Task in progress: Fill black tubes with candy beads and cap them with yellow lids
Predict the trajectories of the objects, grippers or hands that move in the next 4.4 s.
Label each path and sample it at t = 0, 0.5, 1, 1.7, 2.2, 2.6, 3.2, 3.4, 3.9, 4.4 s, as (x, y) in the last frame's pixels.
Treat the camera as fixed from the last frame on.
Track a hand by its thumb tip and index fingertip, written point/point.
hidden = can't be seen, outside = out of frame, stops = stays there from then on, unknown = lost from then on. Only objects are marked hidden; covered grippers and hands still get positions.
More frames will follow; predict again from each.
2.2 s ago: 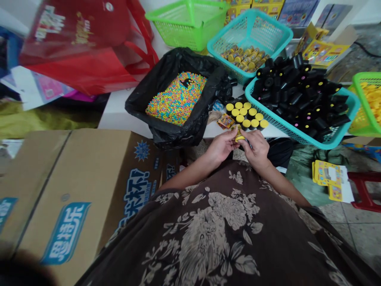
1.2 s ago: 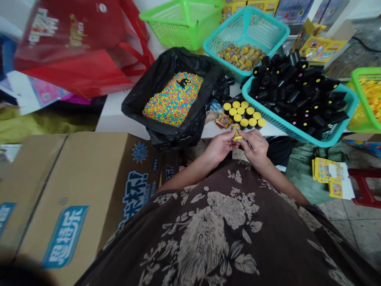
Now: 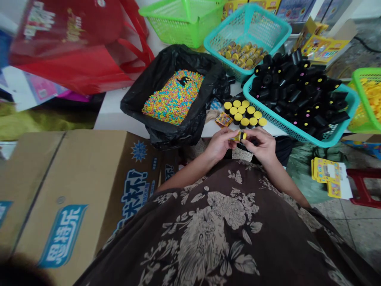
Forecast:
yellow printed label sleeve: (236, 137) (240, 133) (240, 132) (242, 130) (238, 130) (237, 129) (237, 131) stops
left hand: (241, 129)/(233, 135) (240, 125)/(241, 133) (241, 127)/(239, 129) (241, 126)/(242, 132) (242, 127)/(241, 134) (241, 126)/(238, 133) (241, 128)/(238, 133) (239, 129)/(239, 133) (241, 128)/(240, 133) (242, 129)/(239, 136)

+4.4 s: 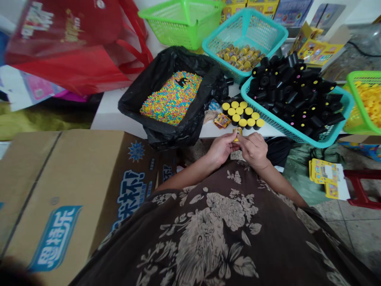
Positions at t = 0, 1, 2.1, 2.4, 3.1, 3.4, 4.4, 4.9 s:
black tube with yellow lid: (237, 138) (238, 139) (238, 140) (239, 142) (239, 139) (240, 139) (246, 135) (248, 133)
left hand: (240, 130)/(237, 137) (240, 130)/(237, 136) (242, 135)/(238, 136) (244, 138)/(241, 139) (241, 132)/(236, 131) (239, 130)/(229, 136) (244, 134)/(235, 139) (242, 131)/(232, 139)
right hand: (238, 142)/(234, 137) (238, 142)/(237, 136) (236, 143)/(239, 130) (235, 144)/(238, 135) (234, 143)/(241, 135) (235, 143)/(238, 136) (246, 137)/(248, 132) (248, 135)/(250, 130)

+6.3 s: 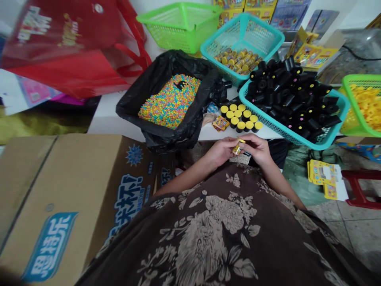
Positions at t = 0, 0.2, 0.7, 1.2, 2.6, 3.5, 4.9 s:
yellow printed label sleeve: (237, 149) (239, 146) (240, 148) (244, 149) (245, 144) (242, 146) (238, 144)
left hand: (241, 141)/(238, 143) (240, 136)/(239, 137) (244, 136)/(235, 142) (248, 144)/(243, 139) (247, 143)/(243, 141) (243, 141)/(242, 143) (242, 134)/(243, 134)
right hand: (239, 145)/(238, 140) (241, 144)/(240, 138) (243, 142)/(243, 144) (246, 139)/(248, 140) (237, 151)/(245, 138) (237, 151)/(241, 137) (233, 145)/(235, 134)

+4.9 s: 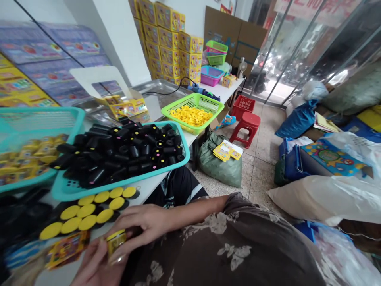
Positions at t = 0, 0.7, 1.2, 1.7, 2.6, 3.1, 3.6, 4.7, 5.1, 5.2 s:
black tube with yellow lid: (117, 242) (124, 250) (121, 239) (120, 244) (118, 241) (117, 242) (113, 244) (116, 245) (121, 247) (120, 244)
yellow printed label sleeve: (117, 248) (122, 258) (118, 252) (116, 256) (112, 239) (109, 240) (106, 242) (110, 243) (116, 250) (117, 248)
left hand: (107, 236)/(107, 238) (122, 233)/(119, 235) (117, 238)/(113, 245) (115, 236)/(112, 244) (106, 233)/(111, 236) (106, 235)/(115, 239) (101, 237)/(109, 242) (115, 237)/(119, 239) (112, 238)/(116, 242) (110, 238)/(114, 245)
right hand: (110, 258)/(104, 242) (112, 266)/(115, 243) (121, 245)/(118, 234) (117, 255)/(112, 243) (118, 249)/(103, 243) (121, 245)/(104, 247) (116, 251)/(105, 246) (123, 244)/(113, 248) (119, 243)/(122, 238) (118, 239)/(124, 233)

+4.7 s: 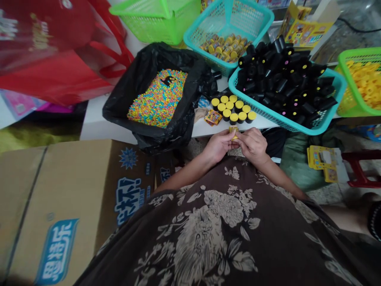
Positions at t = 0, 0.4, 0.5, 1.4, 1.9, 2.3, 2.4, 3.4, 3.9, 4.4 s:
black tube with yellow lid: (234, 135) (235, 139) (235, 137) (238, 138) (235, 143) (221, 94) (218, 75) hidden hidden hidden
yellow printed label sleeve: (233, 131) (232, 138) (233, 138) (236, 140) (234, 145) (220, 96) (217, 77) hidden hidden hidden
left hand: (239, 131)/(236, 134) (238, 129)/(234, 134) (237, 129)/(232, 134) (241, 134)/(235, 137) (242, 138)/(236, 139) (231, 88)/(226, 87) (227, 68)/(222, 67) (218, 34)/(222, 36) (226, 12)/(230, 8) unknown
right hand: (236, 139)/(232, 135) (238, 136)/(236, 135) (239, 134)/(237, 134) (249, 134)/(250, 133) (239, 142)/(245, 144) (245, 146)/(249, 150) (246, 146)/(249, 151) (245, 144)/(245, 150) stops

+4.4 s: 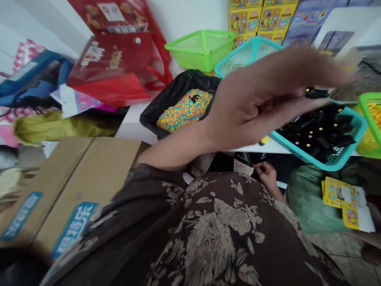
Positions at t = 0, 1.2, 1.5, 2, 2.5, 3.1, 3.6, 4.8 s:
yellow printed label sleeve: hidden hidden hidden hidden hidden (248, 152) (232, 149) (236, 155)
black tube with yellow lid: (247, 139) (247, 139) (247, 139) (247, 139) (247, 139) (247, 139) (248, 138) (243, 153)
right hand: (255, 163)/(256, 168) (238, 150)/(235, 154) (231, 146)/(231, 153) (230, 146)/(229, 151) (237, 153)/(239, 156) (249, 147)/(252, 152) (246, 143)/(246, 137) (239, 151)/(245, 146)

